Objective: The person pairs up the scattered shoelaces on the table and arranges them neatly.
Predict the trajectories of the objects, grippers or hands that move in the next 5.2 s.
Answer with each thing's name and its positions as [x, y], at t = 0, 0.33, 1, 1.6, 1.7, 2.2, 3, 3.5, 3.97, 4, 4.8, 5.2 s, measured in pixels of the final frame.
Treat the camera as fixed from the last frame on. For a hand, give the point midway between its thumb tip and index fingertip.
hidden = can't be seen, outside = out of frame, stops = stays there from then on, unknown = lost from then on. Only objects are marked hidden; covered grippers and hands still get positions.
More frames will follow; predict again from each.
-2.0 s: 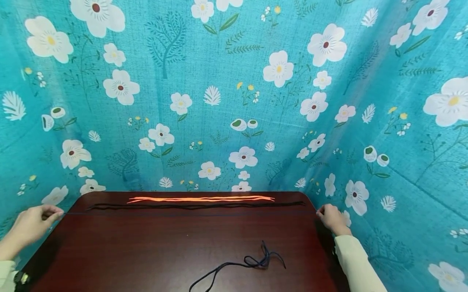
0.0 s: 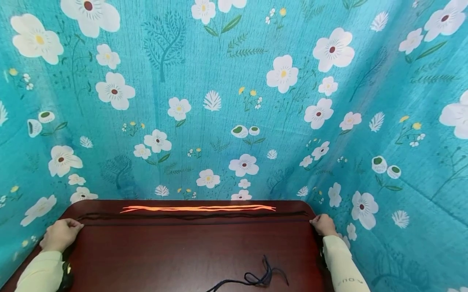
navy blue shoelace: [247, 281] [247, 281] [247, 281] [247, 281] [247, 281] [223, 281] [210, 268] [213, 267] [209, 251] [209, 250] [206, 233] [202, 227]
right hand: [318, 225] [318, 225] [316, 225] [260, 241] [244, 255] [230, 283] [216, 272] [210, 264] [219, 260] [220, 259] [240, 247] [251, 241]

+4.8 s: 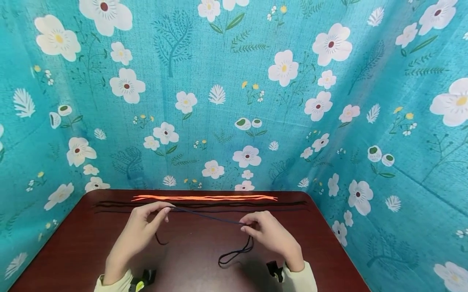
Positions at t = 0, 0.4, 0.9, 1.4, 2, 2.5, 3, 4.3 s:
navy blue shoelace: [212, 217] [208, 212] [209, 209] [210, 207] [206, 204] stops
left hand: [175, 208] [162, 204] [148, 201] [137, 204] [108, 197] [85, 199] [84, 197] [82, 197]
right hand: [243, 229] [254, 224] [271, 219] [289, 212] [304, 210] [315, 210] [322, 208] [327, 212]

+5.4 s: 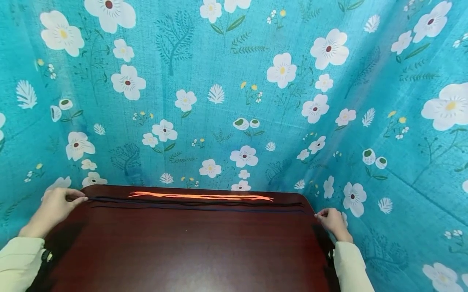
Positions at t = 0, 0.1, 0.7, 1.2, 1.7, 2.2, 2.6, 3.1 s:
left hand: [87, 199] [88, 201] [90, 210] [95, 211] [99, 205] [99, 203] [100, 203] [92, 204]

